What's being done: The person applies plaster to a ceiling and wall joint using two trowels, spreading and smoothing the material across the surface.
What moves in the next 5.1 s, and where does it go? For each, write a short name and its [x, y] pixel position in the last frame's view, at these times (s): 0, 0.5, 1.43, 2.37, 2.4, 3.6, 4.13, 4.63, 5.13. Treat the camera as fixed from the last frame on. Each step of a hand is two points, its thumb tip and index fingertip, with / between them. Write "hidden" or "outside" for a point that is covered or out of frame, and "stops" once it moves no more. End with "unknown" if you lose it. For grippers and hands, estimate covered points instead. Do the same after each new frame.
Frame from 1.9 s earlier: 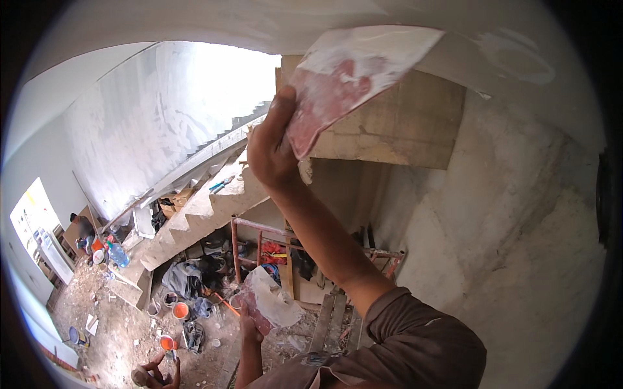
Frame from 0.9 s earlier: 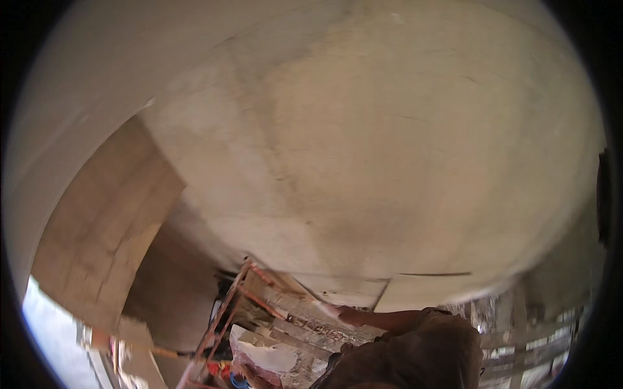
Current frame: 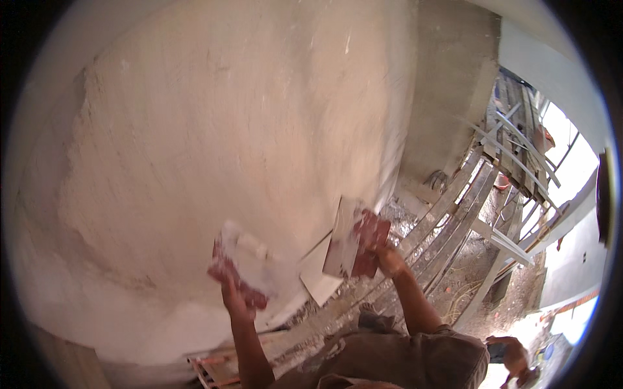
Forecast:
red-handled wide trowel: [355, 239] [351, 210] [316, 218] outside outside outside outside outside [443, 4]
red-handled trowel heaped with plaster: [245, 265] [295, 211] [291, 208] [232, 309] [232, 312] [239, 324] [243, 326] [248, 324] [261, 303]
left hand: [225, 274]/[232, 263] [291, 223]/[300, 232] [295, 228]/[298, 225] [209, 323]/[213, 319] [209, 329]/[212, 323] [221, 342]/[224, 338] [223, 342]/[225, 337] [227, 336]/[230, 331] [239, 302]/[241, 297]
right hand: [372, 243]/[367, 237] [368, 225]/[359, 220] [343, 234]/[324, 216] outside outside [278, 5]/outside [274, 9]/outside outside [403, 18]/[436, 1]

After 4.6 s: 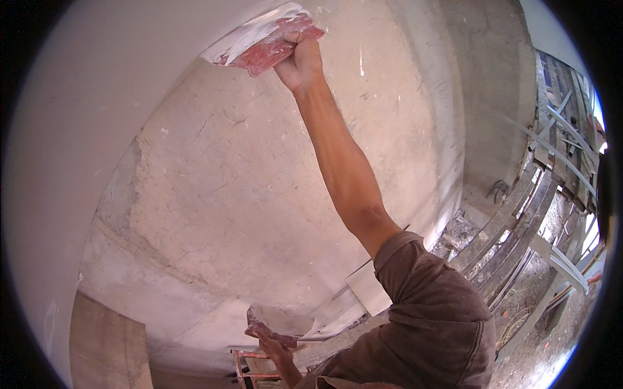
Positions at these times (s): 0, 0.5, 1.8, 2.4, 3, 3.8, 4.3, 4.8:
red-handled wide trowel: [261, 39] [376, 12] outside hidden hidden hidden hidden hidden
red-handled trowel heaped with plaster: [277, 326] [289, 310] hidden hidden hidden [350, 262] [355, 259] [361, 255]
left hand: [256, 333]/[262, 330] [268, 306]/[276, 303] unknown
right hand: [284, 33]/[280, 22] [335, 56]/[369, 13] [296, 55]/outside unknown

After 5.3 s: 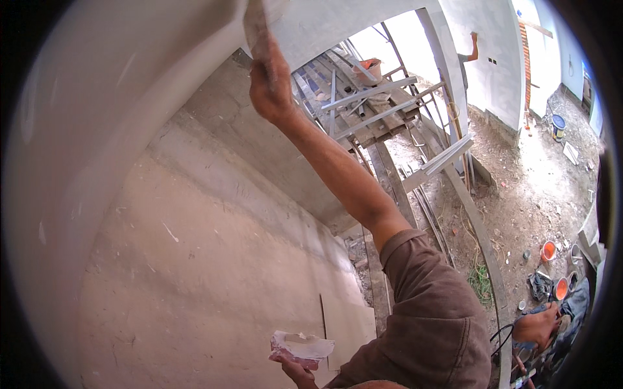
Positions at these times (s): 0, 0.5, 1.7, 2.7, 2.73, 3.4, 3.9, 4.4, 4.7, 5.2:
red-handled wide trowel: [260, 24] [271, 23] [297, 77] [246, 39] [242, 44] [260, 39] [282, 40] [276, 22] [259, 29] [281, 26]
red-handled trowel heaped with plaster: [301, 348] [300, 349] [310, 354] [291, 303] [290, 299] [298, 307] [302, 281] [298, 256] stops
left hand: [277, 354]/[286, 348] [276, 356]/[285, 347] [288, 360]/[296, 354] [269, 307]/[276, 304] [268, 304]/[275, 302] [275, 310]/[283, 306] [278, 284]/[287, 285] [275, 259]/[283, 261] stops
right hand: [267, 55]/[274, 17] [270, 39]/[272, 20] [309, 79]/[306, 73] [241, 54]/[245, 43] [242, 61]/[243, 50] [269, 36]/[266, 31] [276, 52]/[279, 41] [270, 24]/[282, 10] [254, 42]/[267, 23] [276, 31]/[279, 20]

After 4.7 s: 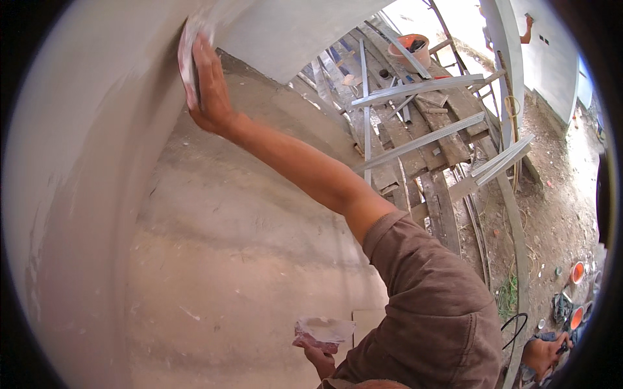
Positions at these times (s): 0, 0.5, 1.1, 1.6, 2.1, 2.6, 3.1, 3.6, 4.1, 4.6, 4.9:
red-handled wide trowel: [192, 56] [234, 34] [226, 22] [244, 20] [202, 50] [251, 44] [296, 115] [389, 255] [252, 224] [126, 205] [157, 238]
red-handled trowel heaped with plaster: [323, 334] [325, 331] [322, 332] [324, 329] [323, 330] [326, 331] [322, 331] [310, 316] [303, 347] [311, 380] [307, 378]
left hand: [297, 340]/[307, 334] [300, 337]/[311, 332] [298, 338]/[307, 330] [299, 336]/[308, 328] [299, 337]/[307, 328] [300, 338]/[309, 328] [296, 342]/[305, 326] [290, 330]/[296, 317] [285, 359]/[292, 348] outside/[299, 381] outside/[297, 381]
right hand: [195, 81]/[199, 41] [226, 50]/[229, 20] [219, 40]/outside [239, 29]/[237, 14] [190, 99]/[189, 49] [243, 71]/[246, 44] [302, 128]/[298, 121] [399, 253]/[395, 252] [267, 232]/[260, 226] [130, 220]/[132, 188] [160, 252]/[152, 227]

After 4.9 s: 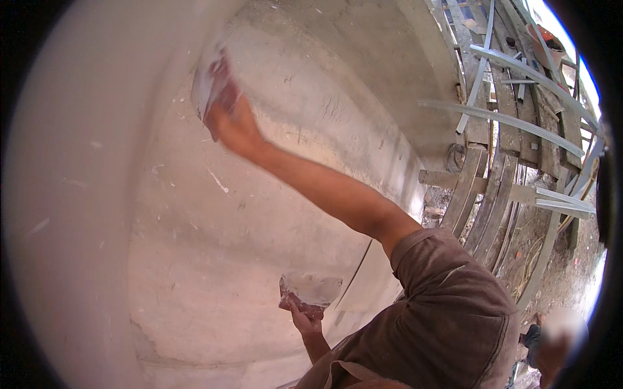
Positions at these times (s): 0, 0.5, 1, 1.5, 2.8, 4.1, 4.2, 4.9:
red-handled wide trowel: [213, 86] [219, 33] [238, 38] [255, 30] [214, 78] [424, 175] [435, 179] [502, 194]
red-handled trowel heaped with plaster: [309, 294] [317, 292] [317, 294] [320, 293] [322, 312] [334, 291] [336, 288] [366, 236]
left hand: [290, 303]/[297, 292] [296, 301]/[306, 289] [296, 301]/[304, 290] [298, 303]/[309, 291] [303, 323]/[311, 315] [310, 301]/[319, 285] [312, 298]/[320, 284] [341, 234]/[353, 227]
right hand: [212, 103]/[211, 71] [249, 8]/[244, 2] [246, 30]/[241, 19] outside [222, 53]/[219, 59] [435, 174]/[431, 168] [445, 180]/[441, 174] [512, 198]/[512, 192]

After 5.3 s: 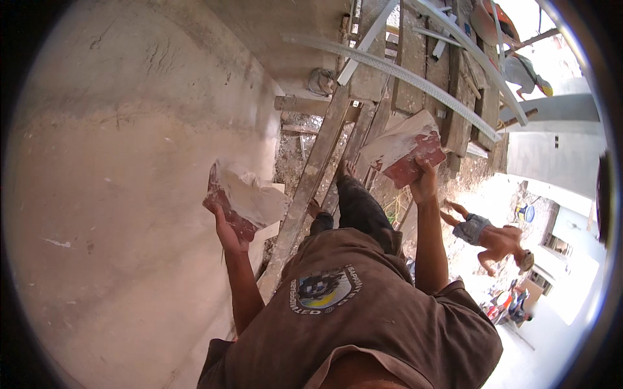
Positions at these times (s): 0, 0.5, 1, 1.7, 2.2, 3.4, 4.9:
red-handled wide trowel: [403, 148] [427, 102] [364, 89] [275, 88] [281, 51] [272, 35] [282, 78]
red-handled trowel heaped with plaster: [244, 200] [256, 164] [247, 123] [246, 83] [238, 74] [232, 38] [197, 144]
left hand: [215, 211]/[226, 196] [225, 172]/[237, 158] [224, 135]/[235, 130] [247, 100]/[260, 108] [230, 82]/[243, 92] [223, 54]/[237, 74] [168, 156]/[177, 149]
right hand: [421, 158]/[417, 149] [443, 109]/[438, 101] [385, 107]/[373, 96] [322, 111]/[295, 73] [314, 85]/[291, 47] [310, 62]/[283, 30] [310, 65]/[294, 64]

